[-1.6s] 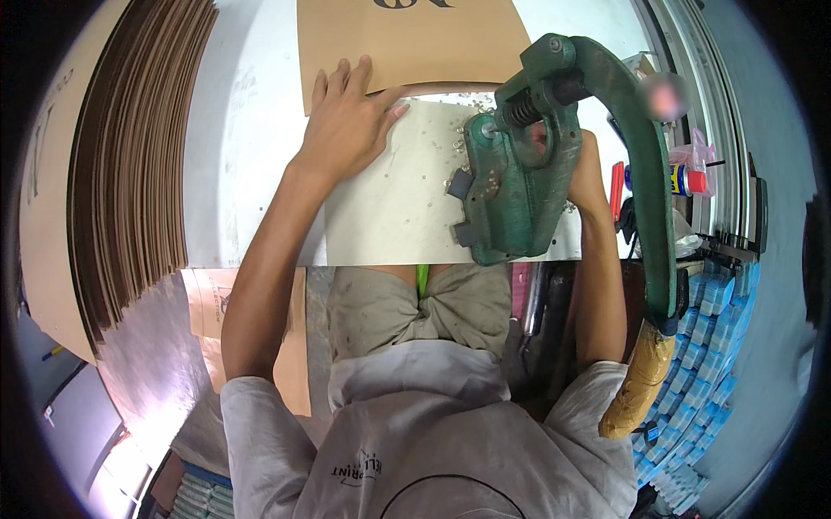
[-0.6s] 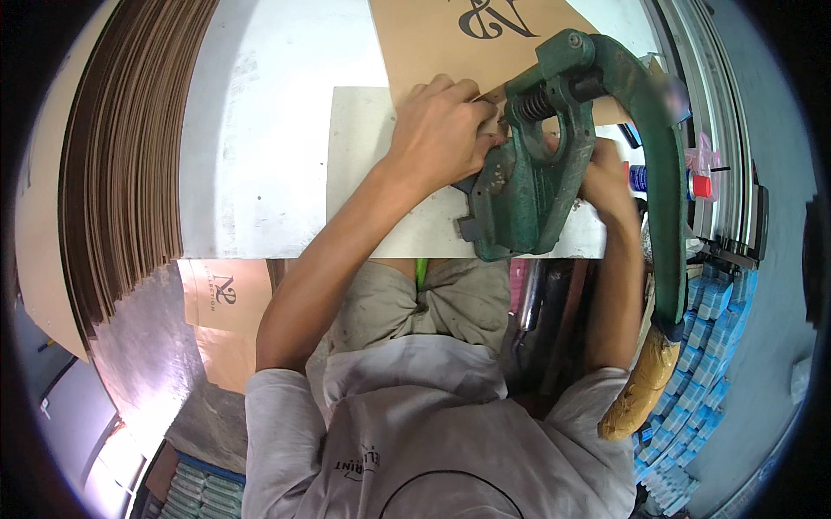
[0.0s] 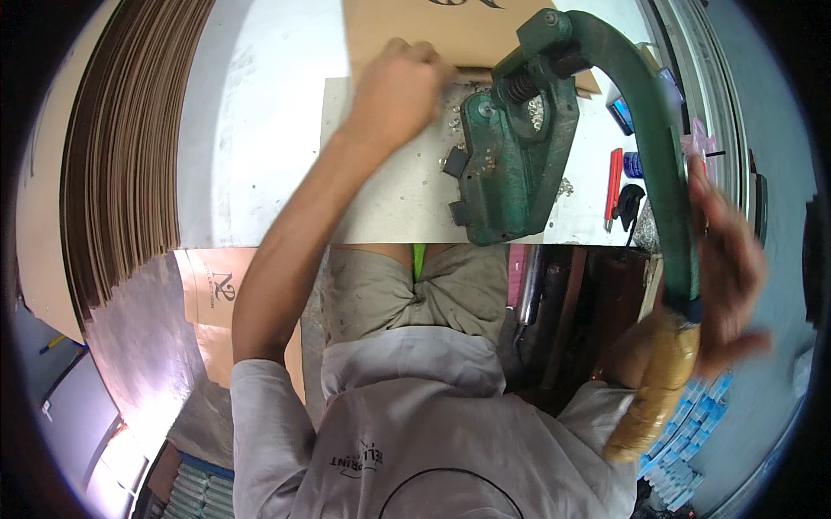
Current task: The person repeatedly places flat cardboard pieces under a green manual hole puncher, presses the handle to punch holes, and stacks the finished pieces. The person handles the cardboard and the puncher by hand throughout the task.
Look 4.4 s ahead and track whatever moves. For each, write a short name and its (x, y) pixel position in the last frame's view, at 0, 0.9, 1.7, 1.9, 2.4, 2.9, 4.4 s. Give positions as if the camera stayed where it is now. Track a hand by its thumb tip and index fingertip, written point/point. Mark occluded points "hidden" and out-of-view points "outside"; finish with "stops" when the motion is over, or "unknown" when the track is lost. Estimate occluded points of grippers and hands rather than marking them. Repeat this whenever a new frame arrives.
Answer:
brown paper bag with logo: (448, 29) (394, 21) (394, 22) (398, 16) (401, 41) (413, 48) (394, 42)
left hand: (438, 80)/(446, 70) (402, 64)/(395, 39) (423, 36)/(447, 25) (436, 28)/(454, 17) (456, 102)/(469, 82) (486, 124)/(480, 100) (388, 108)/(389, 74)
right hand: (684, 234)/(682, 182) (504, 126)/(502, 105) (512, 64)/(500, 50) (505, 52)/(496, 44) (532, 106)/(520, 105) (538, 127)/(529, 128) (543, 121)/(551, 110)

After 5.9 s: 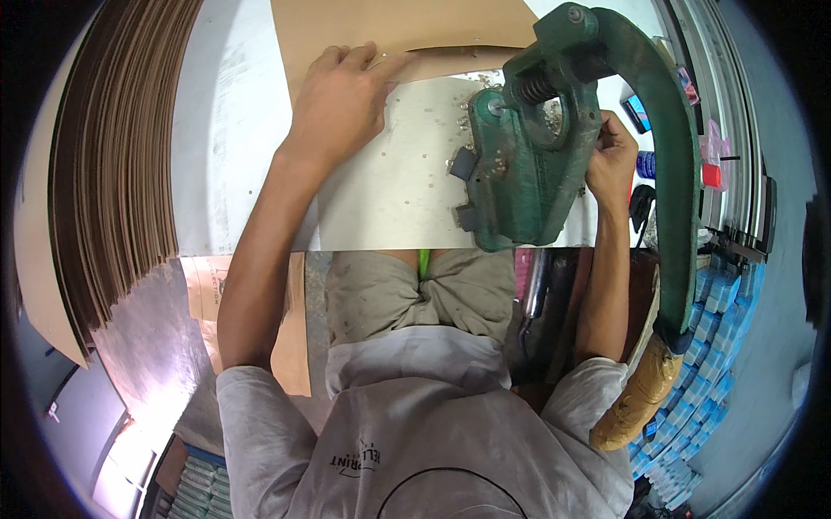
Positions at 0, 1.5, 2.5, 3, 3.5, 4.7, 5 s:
brown paper bag with logo: (403, 26) (391, 7) (467, 32) (472, 29) (459, 23) hidden (47, 310)
green hand press with lever: (565, 130) (565, 130) (565, 130) (565, 130) (558, 159) (537, 142) (537, 142)
left hand: (384, 85)/(411, 51) (346, 63)/(380, 33) (490, 117)/(485, 107) (493, 113)/(489, 103) (487, 114)/(480, 102) (41, 327)/(41, 311) (67, 355)/(89, 355)
right hand: (568, 124)/(575, 117) (518, 106)/(516, 103) (545, 109)/(537, 114) (549, 114)/(542, 120) (530, 307)/(547, 220) (579, 269)/(564, 255) (477, 308)/(480, 317)

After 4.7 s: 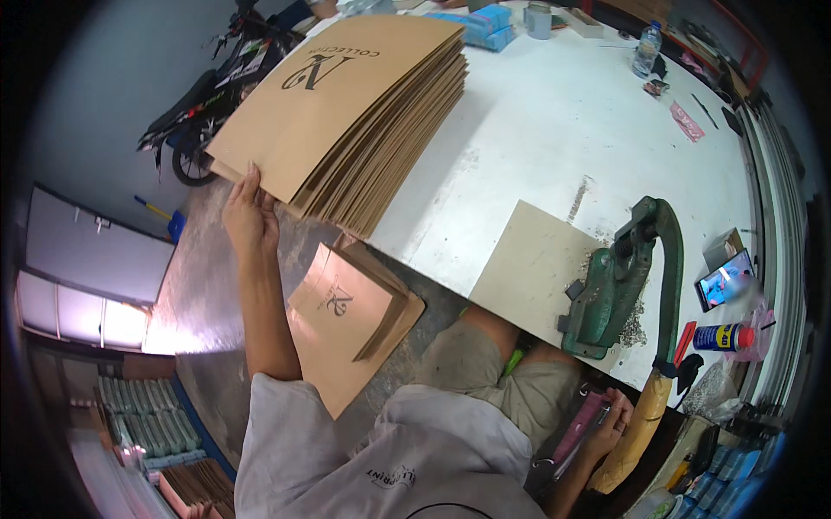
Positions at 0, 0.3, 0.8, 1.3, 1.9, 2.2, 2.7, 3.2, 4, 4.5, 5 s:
bundle of brown paper bags: (344, 302) (344, 302) (344, 302) (344, 302) (342, 295) (344, 290) (287, 325) (123, 295) outside (628, 146) (600, 152)
left hand: (254, 164)/(260, 159) (242, 200)/(254, 220) (378, 302)/(376, 315) (372, 300)/(368, 310) (373, 298)/(368, 306) (361, 304)/(355, 310) (242, 362)/(247, 359) (126, 367)/(132, 350) unknown
right hand: (623, 405)/(616, 394) (538, 399)/(536, 408) (436, 276)/(463, 232) (432, 277)/(465, 235) (434, 276)/(470, 235) (435, 273)/(470, 233) (441, 268)/(467, 230) (444, 269)/(466, 235) (489, 405)/(509, 392) (538, 424)/(555, 418) (632, 332)/(636, 323)

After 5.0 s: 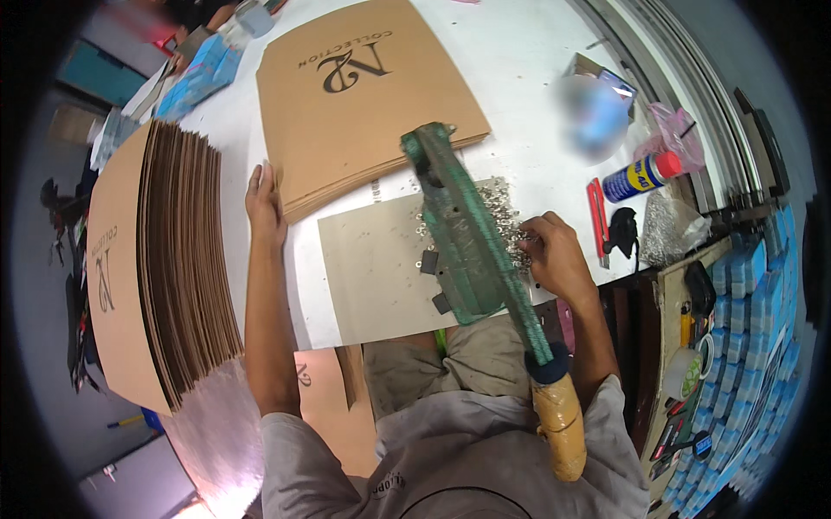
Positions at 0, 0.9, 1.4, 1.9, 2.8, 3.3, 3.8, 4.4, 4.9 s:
bundle of brown paper bags: (364, 101) (348, 157) stops
red utility knife: (599, 221) (599, 221) (602, 200) (600, 206) (539, 185) (531, 187) (519, 191) (533, 189) (537, 186)
left hand: (266, 168)/(269, 164) (360, 189)/(332, 147) (334, 206)/(291, 180) (327, 200)/(284, 179) stops
right hand: (529, 241)/(527, 230) (490, 215)/(489, 199) (592, 208)/(607, 197) (614, 198)/(609, 183) (525, 188)/(527, 174) (510, 192)/(514, 181) (500, 192)/(506, 178) (511, 195)/(513, 183) (532, 181)/(528, 168)

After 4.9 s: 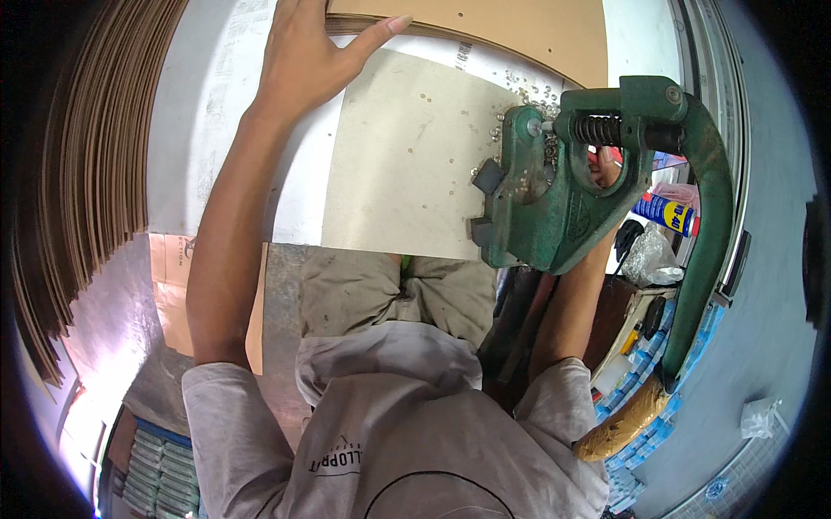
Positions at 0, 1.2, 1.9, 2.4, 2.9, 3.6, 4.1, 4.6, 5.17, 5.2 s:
right hand: (603, 155)/(601, 140) (613, 139)/(588, 128) (592, 143)/(595, 131) (591, 142)/(597, 130) (586, 135)/(585, 129) (597, 143)/(599, 132) (626, 153)/(602, 134) (600, 152)/(590, 142) (594, 146)/(583, 138) (590, 143)/(581, 136)

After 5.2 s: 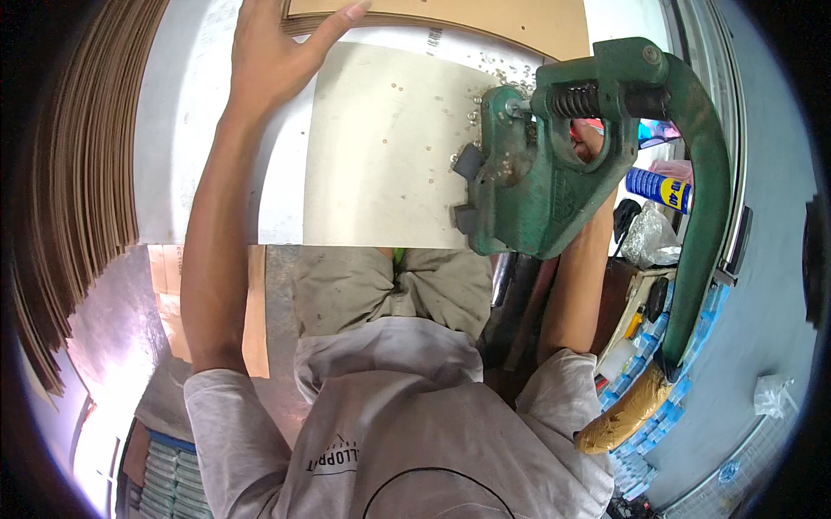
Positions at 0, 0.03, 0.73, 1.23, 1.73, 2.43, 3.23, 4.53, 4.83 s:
brown paper bag with logo: hidden hidden hidden hidden hidden hidden outside (428, 11) (413, 9)
red utility knife: (591, 127) (592, 130) (621, 222) (637, 168) stops
left hand: (357, 14)/outside (357, 14)/outside (356, 8)/outside (352, 13)/outside (359, 21)/outside (341, 4)/outside (471, 24)/(490, 3) (488, 110)/(488, 91) (481, 107)/(485, 89)
right hand: (582, 124)/(571, 116) (577, 120)/(568, 114) (625, 185)/(618, 199) (582, 174)/(584, 167) (587, 170)/(589, 168) (508, 116)/(518, 104) (569, 111)/(560, 109) (547, 116)/(537, 111) (612, 154)/(605, 142)

